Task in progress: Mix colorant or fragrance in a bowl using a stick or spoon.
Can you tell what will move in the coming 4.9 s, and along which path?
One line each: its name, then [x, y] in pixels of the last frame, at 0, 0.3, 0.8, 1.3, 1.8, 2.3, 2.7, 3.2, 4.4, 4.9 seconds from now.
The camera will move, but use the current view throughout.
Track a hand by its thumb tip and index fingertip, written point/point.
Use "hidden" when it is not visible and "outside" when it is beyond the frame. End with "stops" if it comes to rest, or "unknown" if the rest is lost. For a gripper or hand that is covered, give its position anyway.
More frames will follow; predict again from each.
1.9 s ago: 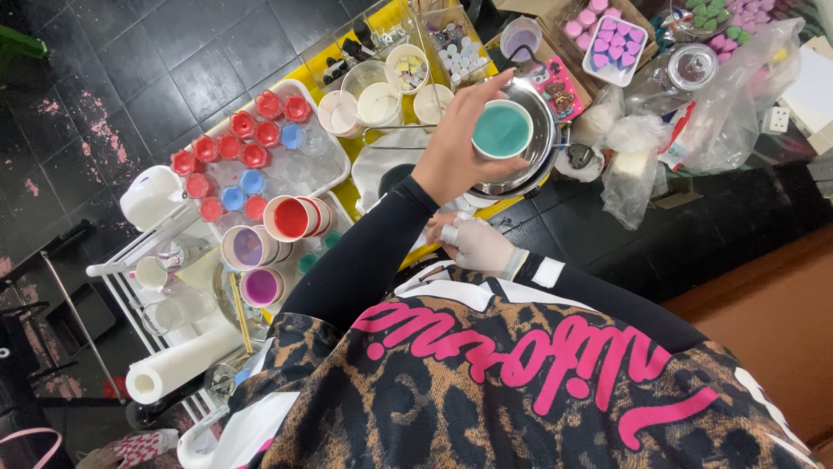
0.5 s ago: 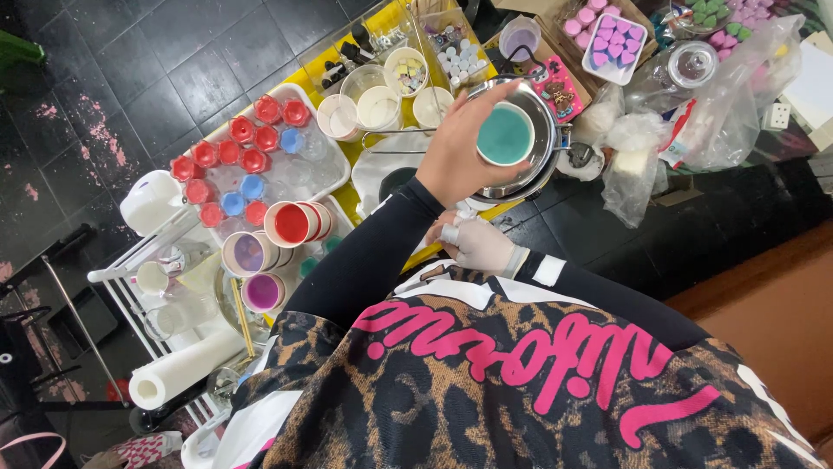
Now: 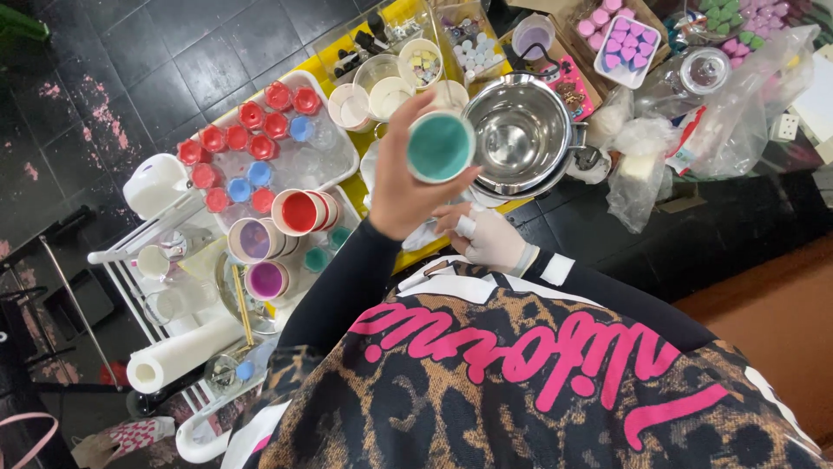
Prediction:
white paper cup of teal wax: [440, 147] [363, 205] [360, 225] [365, 225] [369, 223] [385, 224] [389, 234] [390, 242] [384, 251] [394, 246]
metal stirring spoon with white wrapped handle: hidden [435, 210] [437, 209] [445, 209] [454, 207] [444, 232] [436, 237] [439, 247] [419, 245] [433, 230]
left hand: [478, 175]/[433, 99] [398, 214]/[341, 170] [388, 230]/[339, 196] [392, 233]/[351, 197] [394, 231]/[354, 195] [412, 236]/[331, 180] [423, 246]/[328, 189] [426, 252]/[324, 196] [421, 267]/[335, 216] [422, 268]/[352, 193]
right hand: [453, 237]/[444, 230] [443, 228]/[439, 220] [437, 216]/[435, 209] [457, 232]/[452, 225] [459, 220]/[466, 212] [467, 250]/[479, 240] [461, 251]/[477, 246] [462, 264]/[475, 258] [433, 253]/[445, 243] [456, 236]/[470, 221]

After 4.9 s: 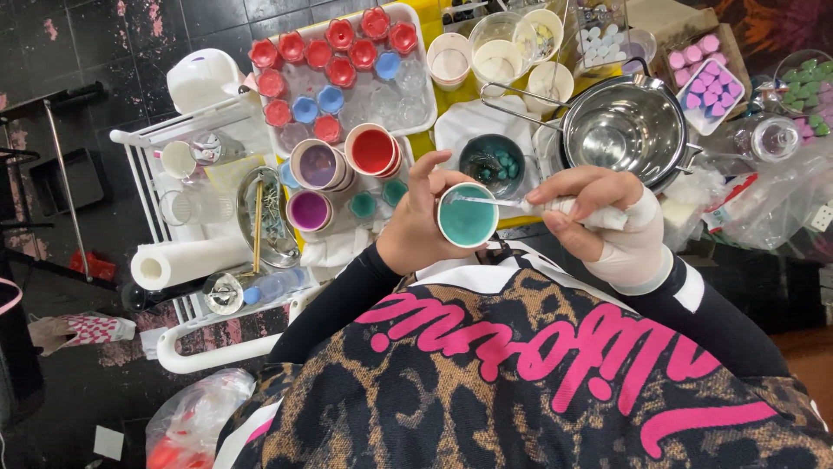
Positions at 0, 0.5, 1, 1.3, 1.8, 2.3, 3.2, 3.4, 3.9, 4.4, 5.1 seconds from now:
white paper cup of teal wax: [467, 215] [461, 205] [461, 209] [466, 204] [482, 207] [543, 179] [626, 144] [618, 144] [611, 139] [606, 137] [596, 141]
metal stirring spoon with white wrapped handle: [531, 206] [525, 208] [527, 208] [531, 198] [554, 194] [647, 197] [785, 169] [796, 171] [798, 171] [723, 161] [638, 145]
left hand: [486, 245]/[444, 148] [483, 232]/[451, 148] [492, 232]/[439, 166] [496, 247]/[439, 155] [504, 244]/[440, 129] [560, 226]/[511, 116] [603, 173]/[664, 98] [594, 171]/[648, 104] [586, 175]/[643, 101] [585, 173]/[606, 110] [573, 171]/[597, 119]
right hand: [551, 218]/[581, 205] [544, 227]/[569, 222] [550, 226]/[576, 218] [553, 215]/[581, 204] [575, 206]/[607, 192] [680, 217]/[734, 208] outside outside outside [749, 160]/[793, 167] [629, 152]/[648, 140]

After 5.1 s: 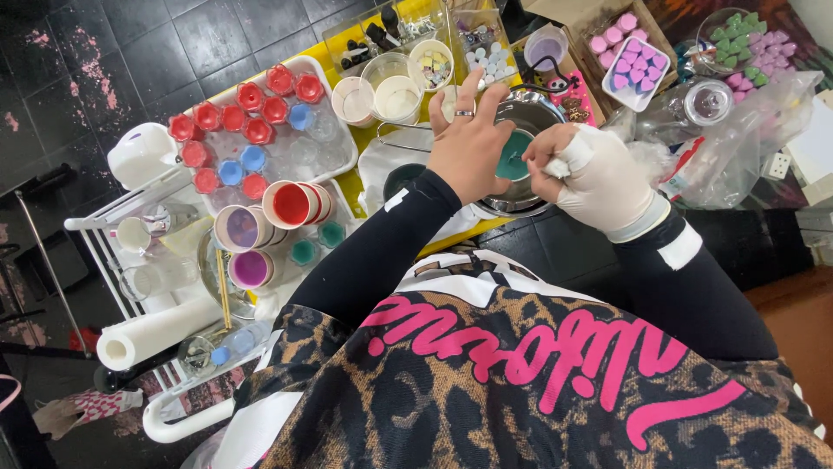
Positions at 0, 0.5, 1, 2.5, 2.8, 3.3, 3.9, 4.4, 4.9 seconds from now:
metal stirring spoon with white wrapped handle: [536, 160] [538, 154] [531, 198] [552, 189] [527, 208] [535, 197] [531, 199] [528, 207] [530, 191]
left hand: [499, 185]/[509, 135] [501, 188]/[503, 145] [501, 191]/[506, 149] [504, 192]/[507, 151] [502, 191]/[505, 151] [515, 186]/[490, 150] [497, 186]/[515, 137] [510, 185]/[498, 153] [513, 187]/[495, 152]
right hand: [531, 168]/[543, 155] [530, 155]/[549, 144] [535, 228]/[526, 216] [547, 221]/[541, 209] [525, 241]/[517, 229] [530, 227]/[523, 216] [533, 220]/[524, 211] [526, 234]/[518, 224] [518, 214]/[508, 205]

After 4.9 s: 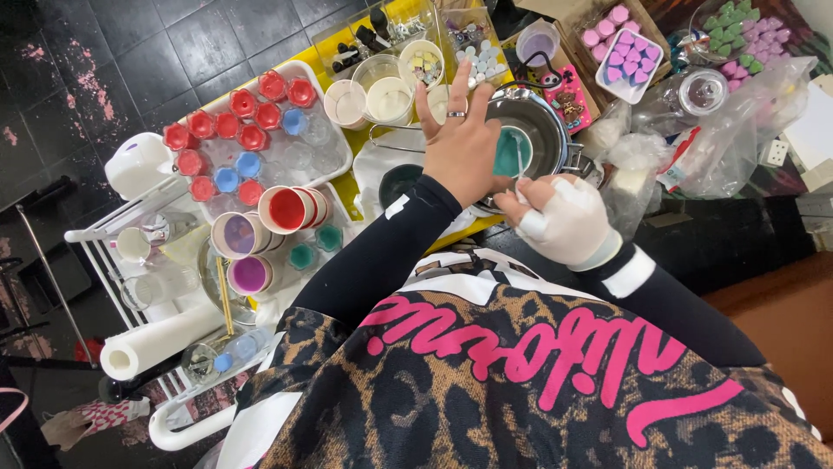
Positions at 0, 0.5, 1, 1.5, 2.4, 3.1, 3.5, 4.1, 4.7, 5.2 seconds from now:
metal stirring spoon with white wrapped handle: [521, 186] [534, 167] [522, 177] [534, 160] [524, 173] [524, 184] [523, 172] [525, 173] [538, 149] [546, 152]
left hand: [505, 183]/[485, 148] [503, 179]/[485, 145] [499, 168]/[490, 143] [500, 182]/[488, 145] [502, 184]/[488, 148] [501, 180]/[486, 151] [502, 182]/[491, 145] [507, 180]/[494, 138] [497, 186]/[501, 133] [502, 190]/[499, 145]
right hand: [510, 211]/[500, 201] [526, 174]/[519, 163] [511, 198]/[506, 184] [538, 169]/[564, 151] [519, 192]/[524, 184] [527, 194]/[552, 188] [523, 204]/[523, 197] [511, 201]/[510, 197] [546, 165]/[569, 146] [563, 150]/[591, 129]

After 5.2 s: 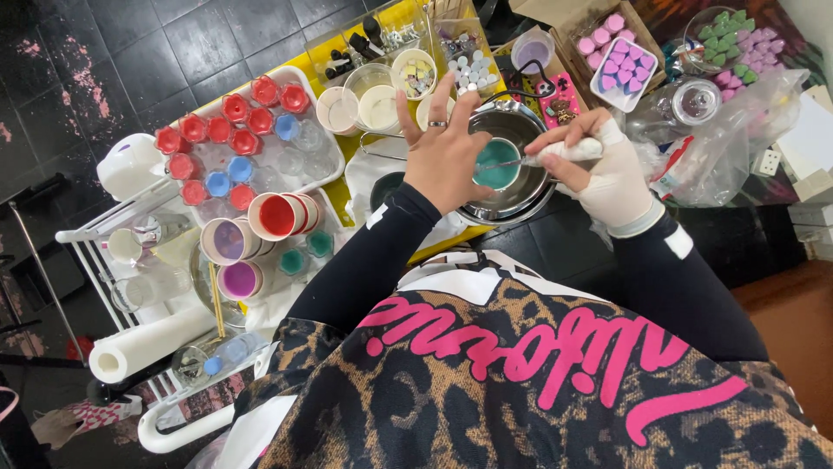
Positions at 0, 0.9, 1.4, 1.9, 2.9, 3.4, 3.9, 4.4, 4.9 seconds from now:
white paper cup of teal wax: [496, 164] [494, 165] [495, 160] [501, 146] stops
metal stirring spoon with white wrapped handle: [531, 160] [531, 155] [551, 156] [572, 156] [422, 215] [416, 218] [409, 228] [404, 220] [414, 208]
left hand: [489, 197]/[486, 152] [487, 199]/[481, 154] [484, 192]/[486, 139] [439, 178]/[433, 157] [373, 243]/[367, 236] [376, 243]/[367, 242] stops
right hand: [548, 159]/[576, 139] [544, 159]/[564, 142] [568, 153]/[592, 142] [591, 156]/[602, 148] [421, 232]/[422, 226] [415, 244]/[414, 238] [411, 247]/[410, 238] [405, 247]/[402, 240] [417, 232]/[416, 225]

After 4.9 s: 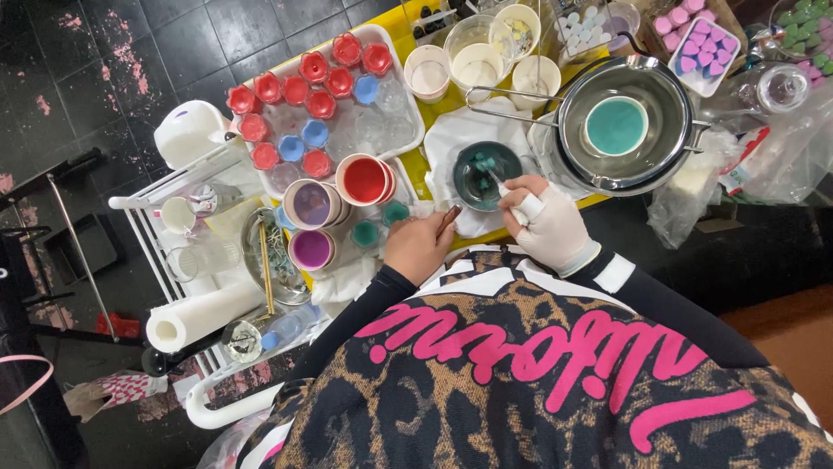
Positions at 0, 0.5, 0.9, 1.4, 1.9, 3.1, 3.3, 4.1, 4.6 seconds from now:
metal stirring spoon with white wrapped handle: [504, 190] [502, 200] [503, 210] [511, 202] [507, 211] [505, 203] stops
right hand: [506, 214]/[506, 207] [504, 221]/[506, 212] [508, 230]/[510, 223] [512, 211]/[516, 203] [509, 223]/[511, 214] [503, 214]/[517, 201] [495, 212]/[511, 204] [488, 198]/[508, 204] [491, 202]/[512, 206]

